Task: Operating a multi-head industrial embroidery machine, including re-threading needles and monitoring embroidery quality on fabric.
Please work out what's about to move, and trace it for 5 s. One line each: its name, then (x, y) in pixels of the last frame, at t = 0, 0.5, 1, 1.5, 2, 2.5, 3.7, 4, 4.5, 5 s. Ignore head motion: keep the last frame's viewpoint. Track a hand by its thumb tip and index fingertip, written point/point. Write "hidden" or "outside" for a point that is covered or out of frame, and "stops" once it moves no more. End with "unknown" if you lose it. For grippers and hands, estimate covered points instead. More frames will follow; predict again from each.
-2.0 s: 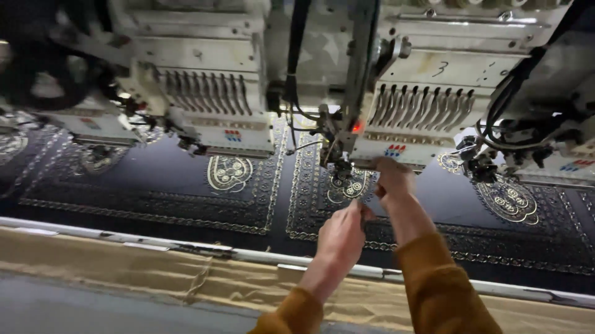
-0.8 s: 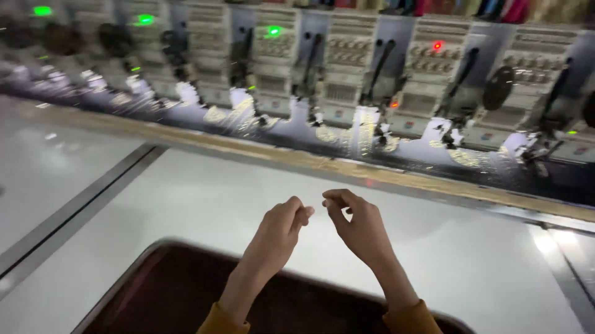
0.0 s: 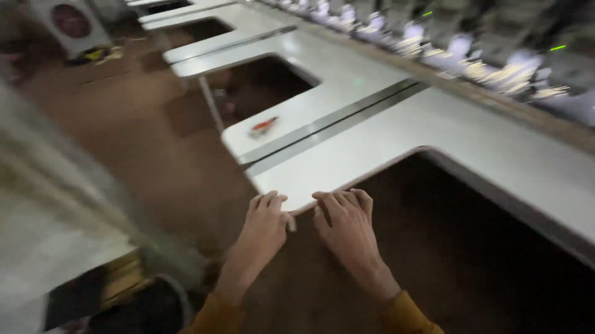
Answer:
left hand: (288, 213)/(284, 203) (219, 222)/(208, 203) (227, 217)/(219, 204) (211, 207)/(201, 191) (247, 168)/(242, 147) (471, 157)/(464, 137) outside outside outside outside
right hand: (318, 209)/(314, 198) (232, 223)/(234, 203) (244, 211)/(244, 190) (218, 209)/(218, 187) (273, 180)/(281, 156) (495, 172)/(508, 153) outside outside outside outside

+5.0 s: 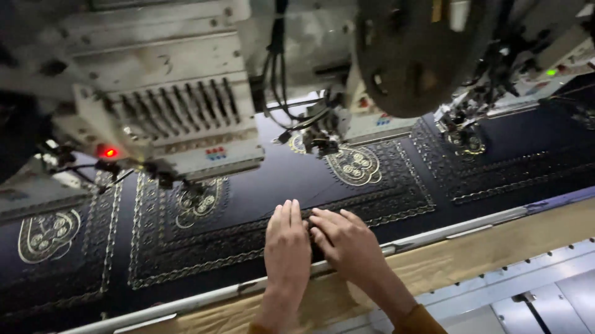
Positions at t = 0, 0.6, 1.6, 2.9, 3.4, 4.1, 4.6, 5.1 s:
thin dark embroidery thread: hidden hidden (200, 205) (193, 205) (162, 206) (159, 207) (131, 223) hidden
left hand: (304, 225)/(295, 202) (309, 206)/(305, 205) (182, 230)/(192, 220) (192, 218)/(210, 211) (166, 224)/(184, 220) (172, 225)/(186, 227) (150, 256)/(157, 263) unknown
right hand: (314, 232)/(309, 219) (341, 226)/(335, 213) (221, 181)/(227, 180) unknown

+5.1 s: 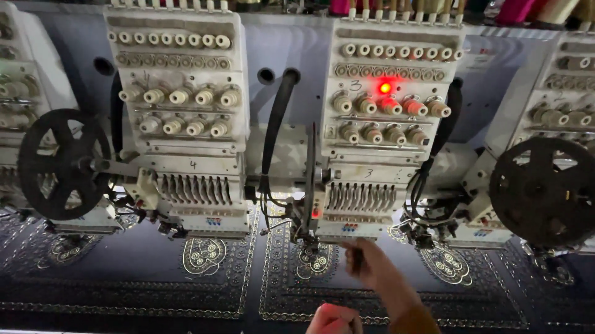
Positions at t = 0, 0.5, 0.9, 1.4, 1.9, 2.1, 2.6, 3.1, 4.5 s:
right hand: (346, 245)/(341, 245) (342, 237)/(336, 235) (343, 244)/(338, 237) outside unknown

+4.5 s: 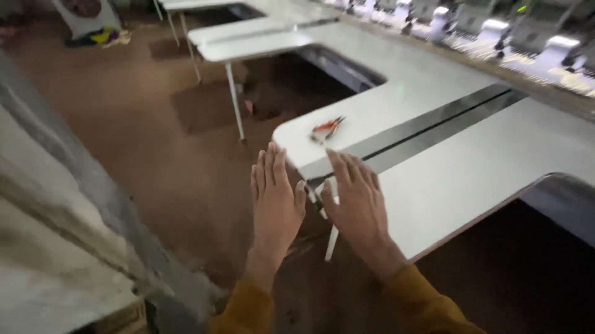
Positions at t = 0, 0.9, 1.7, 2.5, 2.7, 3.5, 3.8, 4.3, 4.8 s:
left hand: (300, 185)/(283, 150) outside outside outside outside outside outside outside outside
right hand: (327, 186)/(329, 151) outside outside outside outside outside outside outside outside

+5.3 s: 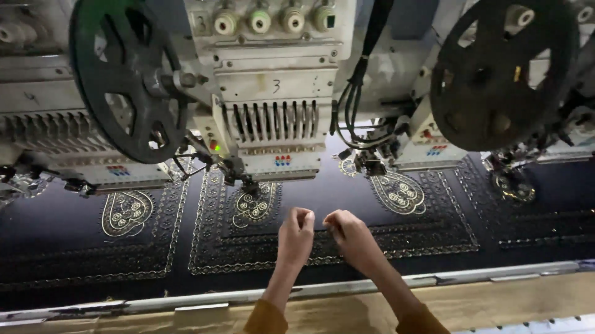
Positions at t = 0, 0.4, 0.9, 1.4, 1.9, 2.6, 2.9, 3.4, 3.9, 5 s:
thin dark embroidery thread: (318, 220) (344, 209) (360, 188) (356, 182) (355, 200) hidden hidden hidden hidden hidden
left hand: (309, 212)/(312, 216) (344, 206)/(346, 208) (360, 178)/(354, 169) (353, 161)/(355, 165) (335, 198)/(340, 204) (322, 253)/(284, 222) (338, 254)/(313, 222) (356, 261)/(344, 221) (390, 269)/(363, 226) (257, 239)/(252, 240)
right hand: (330, 224)/(327, 220) (346, 213)/(352, 203) (361, 203)/(366, 197) (358, 206)/(362, 197) (367, 208)/(367, 203) (351, 250)/(352, 223) (345, 252)/(335, 226) (378, 233)/(364, 202) (394, 238)/(385, 212) (327, 235)/(336, 237)

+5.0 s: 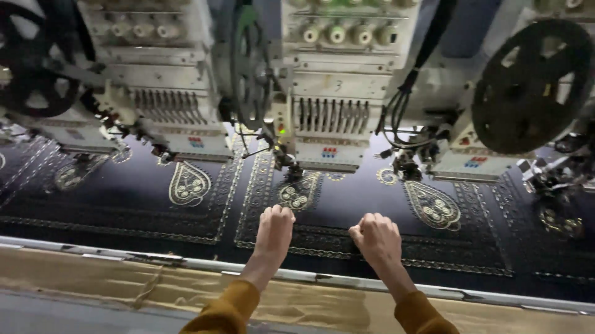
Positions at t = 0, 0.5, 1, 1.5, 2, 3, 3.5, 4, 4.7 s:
left hand: (292, 223)/(288, 222) (301, 235)/(304, 237) (294, 232)/(297, 231) (337, 247)/(338, 254) (354, 265)/(359, 257) (316, 296)/(324, 298) (217, 270)/(227, 287) (250, 279)/(252, 270) (320, 248)/(324, 233)
right hand: (356, 228)/(364, 231) (310, 239)/(311, 240) (312, 242)/(303, 232) (397, 274)/(396, 276) (398, 272)/(403, 273) (331, 293)/(329, 288) (257, 279)/(258, 278) (317, 275)/(315, 268) (351, 235)/(354, 225)

